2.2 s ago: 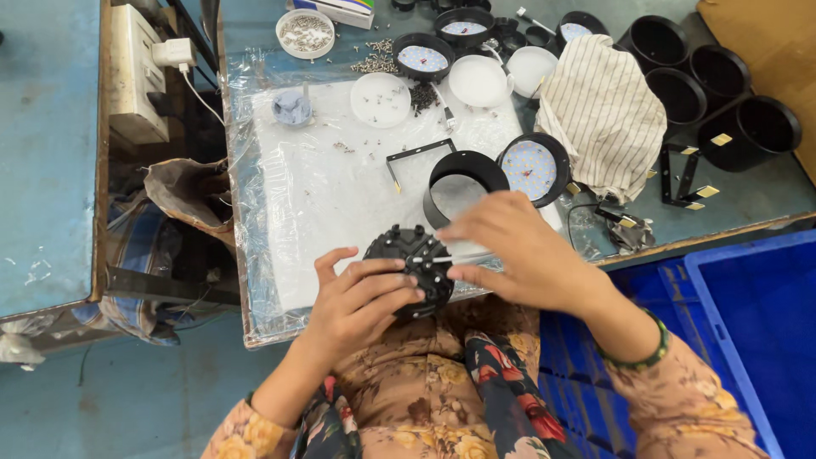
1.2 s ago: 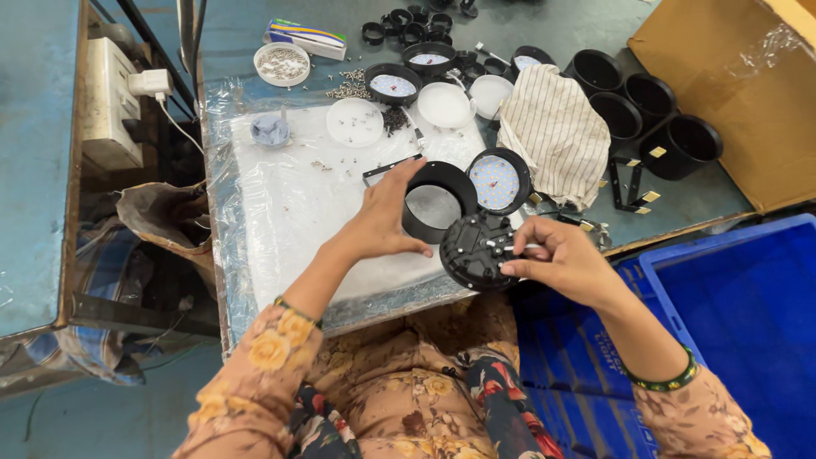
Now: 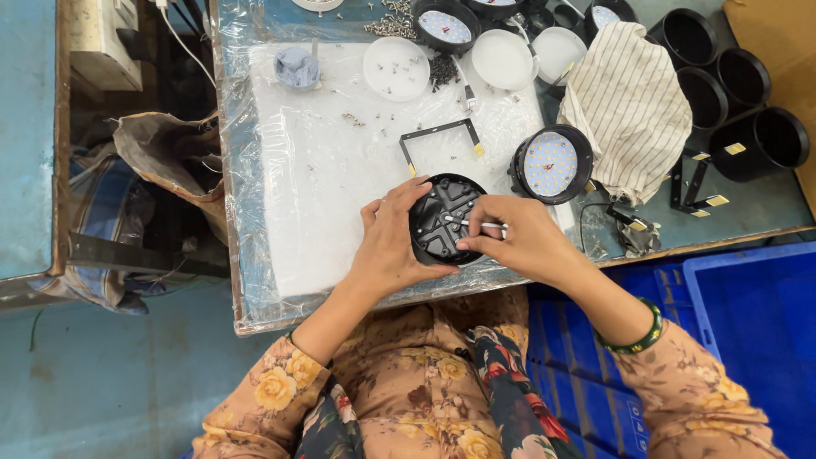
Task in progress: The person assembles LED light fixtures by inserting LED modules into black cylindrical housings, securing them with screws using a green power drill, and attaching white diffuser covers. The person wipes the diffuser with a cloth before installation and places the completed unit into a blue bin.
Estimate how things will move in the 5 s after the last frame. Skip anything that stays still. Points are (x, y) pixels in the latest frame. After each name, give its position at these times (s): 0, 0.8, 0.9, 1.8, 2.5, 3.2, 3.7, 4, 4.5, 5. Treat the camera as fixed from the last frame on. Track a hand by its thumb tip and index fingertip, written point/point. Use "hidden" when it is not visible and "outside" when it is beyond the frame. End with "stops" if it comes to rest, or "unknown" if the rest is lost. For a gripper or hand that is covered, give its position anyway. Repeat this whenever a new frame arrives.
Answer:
round black LED module with white wire: (447, 221) (437, 220) (434, 220) (435, 225) (438, 224) (439, 221) (444, 223) (458, 224) (509, 234) (509, 234)
left hand: (454, 277)/(423, 187) (455, 272)/(427, 190) (455, 273)/(426, 189) (455, 274)/(428, 191) (454, 277)/(424, 191) (453, 274)/(427, 189) (458, 276)/(429, 191) (460, 278)/(430, 191) (419, 166)/(403, 129) (430, 151)/(426, 128)
right hand: (461, 245)/(479, 235) (448, 242)/(451, 208) (444, 236)/(448, 209) (451, 236)/(450, 209) (453, 237)/(456, 219) (464, 253)/(464, 215) (465, 246)/(454, 201) (522, 208)/(522, 203) (542, 217)/(535, 211) (561, 222)/(525, 229)

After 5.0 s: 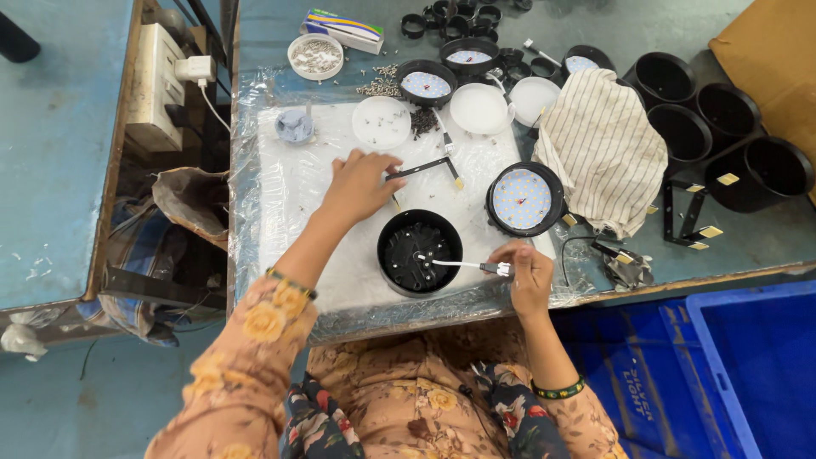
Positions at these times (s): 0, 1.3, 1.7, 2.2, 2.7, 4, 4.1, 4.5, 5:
black U-shaped bracket: (417, 168) (423, 231) (421, 232) (415, 230) (417, 230) (420, 238) stops
left hand: (401, 187)/(398, 167) (415, 248)/(408, 250) (414, 247)/(411, 249) (412, 249)/(413, 253) (417, 245)/(411, 251) (415, 193)/(409, 212) (413, 196)/(410, 209) (410, 199)/(414, 207) (413, 203)/(414, 207)
right hand: (523, 246)/(494, 256) (507, 252)/(500, 255) (458, 290)/(462, 261) (435, 314)/(436, 261) (429, 283)/(434, 259) (432, 281)/(428, 267) (432, 280)/(428, 267) (432, 278)/(426, 269) (428, 282)/(423, 272)

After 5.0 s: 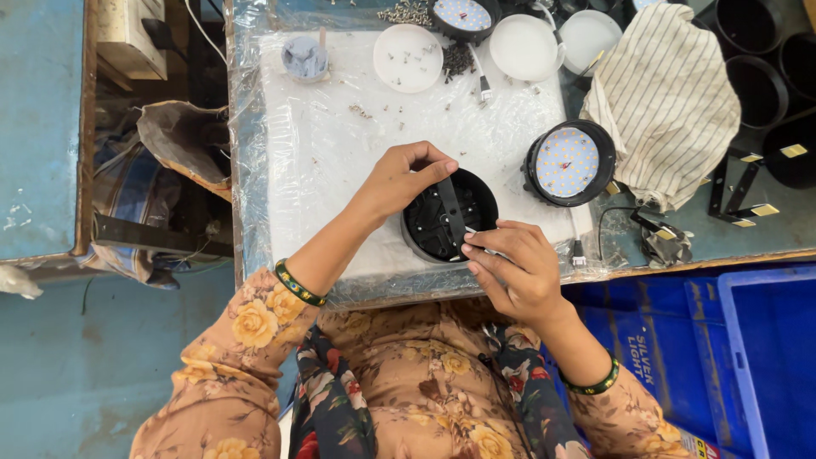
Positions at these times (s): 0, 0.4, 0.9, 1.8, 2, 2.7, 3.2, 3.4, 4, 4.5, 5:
black cylindrical housing: (450, 215) (450, 215) (450, 215) (457, 261) (453, 263) (451, 267) (452, 265) (454, 256) (433, 242) (435, 236) (440, 238)
small silver screw: hidden hidden hidden hidden hidden hidden hidden hidden hidden (404, 125) (462, 167)
left hand: (452, 167)/(451, 171) (449, 165)/(445, 172) (453, 274)/(447, 226) (482, 295)/(474, 242) (481, 284)/(473, 244) (471, 283)/(459, 245) (473, 282)/(469, 240) (458, 304)/(463, 221) (434, 274)/(424, 194) (435, 268)/(411, 183) (437, 275)/(423, 179)
right hand: (469, 260)/(466, 249) (479, 257)/(477, 252) (500, 294)/(511, 287) (462, 315)/(484, 208) (462, 315)/(483, 211) (456, 318)/(483, 215) (454, 318)/(483, 211) (451, 315)/(485, 204) (483, 201)/(473, 166) (406, 130)/(410, 124) (468, 173)/(474, 166)

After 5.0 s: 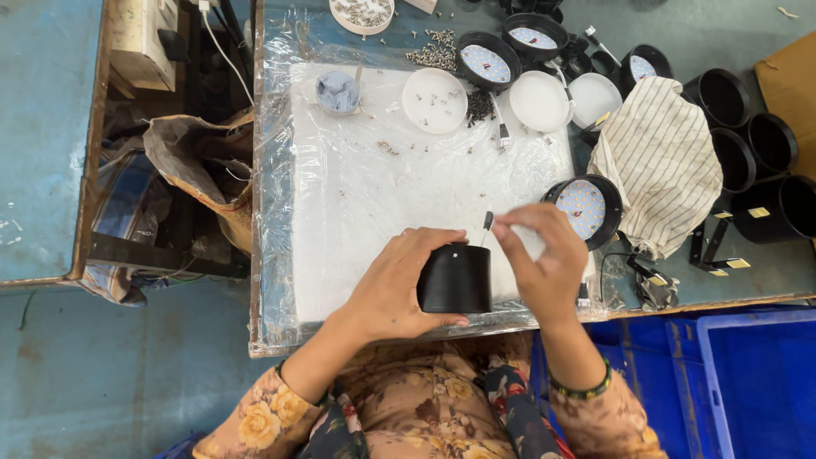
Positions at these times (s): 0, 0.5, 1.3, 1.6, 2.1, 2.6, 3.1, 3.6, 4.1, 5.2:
black cylindrical housing: (454, 279) (460, 296) (451, 305) (450, 307) (453, 303) (466, 297) (463, 297) (461, 294) (459, 286) (473, 283)
small silver screw: (495, 222) hidden hidden hidden hidden (495, 265) (478, 264) (470, 265) hidden (474, 261)
left hand: (469, 329)/(462, 234) (465, 283)/(466, 254) (476, 262)/(470, 284) (477, 268)/(454, 285) (476, 257)/(468, 264) (496, 350)/(475, 257) (482, 330)/(471, 261) (482, 328)/(470, 259) (481, 323)/(457, 251) (485, 316)/(461, 253)
right hand: (500, 229)/(506, 223) (508, 268)/(513, 260) (504, 278)/(503, 271) (502, 283)/(501, 274) (498, 279)/(501, 273) (495, 275)/(499, 267) (483, 266)/(488, 259) (474, 269)/(476, 263) (473, 275)/(469, 259) outside

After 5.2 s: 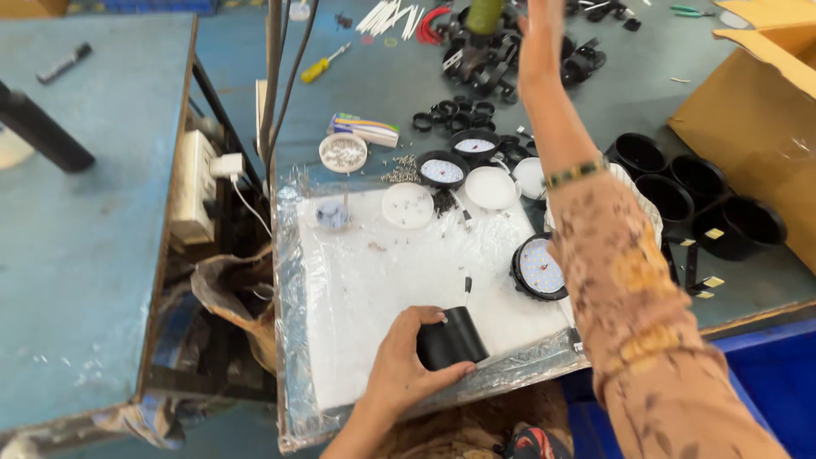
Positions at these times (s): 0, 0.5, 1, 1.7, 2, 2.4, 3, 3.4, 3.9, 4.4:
green power drill: (483, 15) (530, 134) (603, 254) (582, 244) (579, 250) (566, 242) (555, 234) (540, 220) (546, 221) (540, 172)
right hand: outside (594, 62)/(502, 83) (673, 298)/(544, 258) (639, 288)/(519, 251) (644, 293)/(520, 256) (622, 276)/(509, 250) (611, 264)/(497, 241) (592, 250)/(483, 238) (575, 265)/(476, 240) (579, 203)/(490, 203)

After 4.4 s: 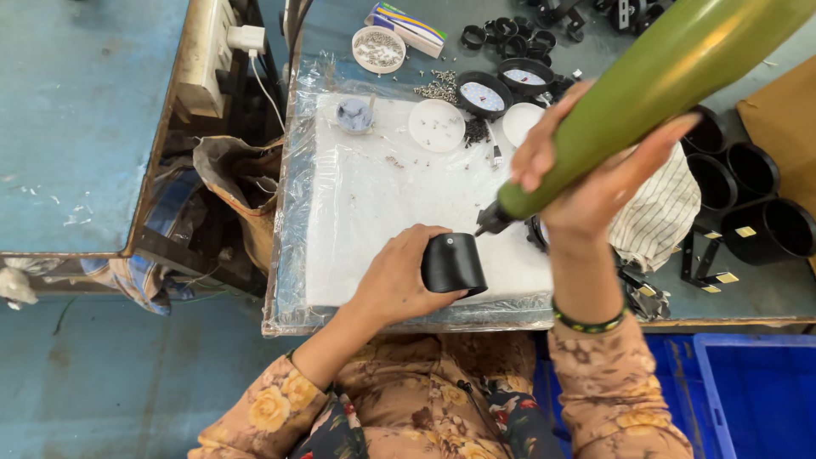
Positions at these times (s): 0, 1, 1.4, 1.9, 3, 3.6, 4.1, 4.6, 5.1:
green power drill: (627, 99) hidden hidden hidden hidden hidden (585, 36) hidden hidden
left hand: (461, 293)/(448, 234) (435, 314)/(403, 218) (461, 320)/(446, 238) (462, 306)/(449, 236) (479, 288)/(461, 226) (480, 287)/(462, 231) (476, 285)/(456, 227) stops
right hand: (679, 133)/(560, 120) (458, 291)/(473, 236) (452, 290)/(461, 238) (452, 287)/(462, 238) (462, 279)/(464, 219) (478, 177)/(480, 168) (475, 169)/(477, 166) (467, 233)/(464, 227) (468, 235)/(465, 231)

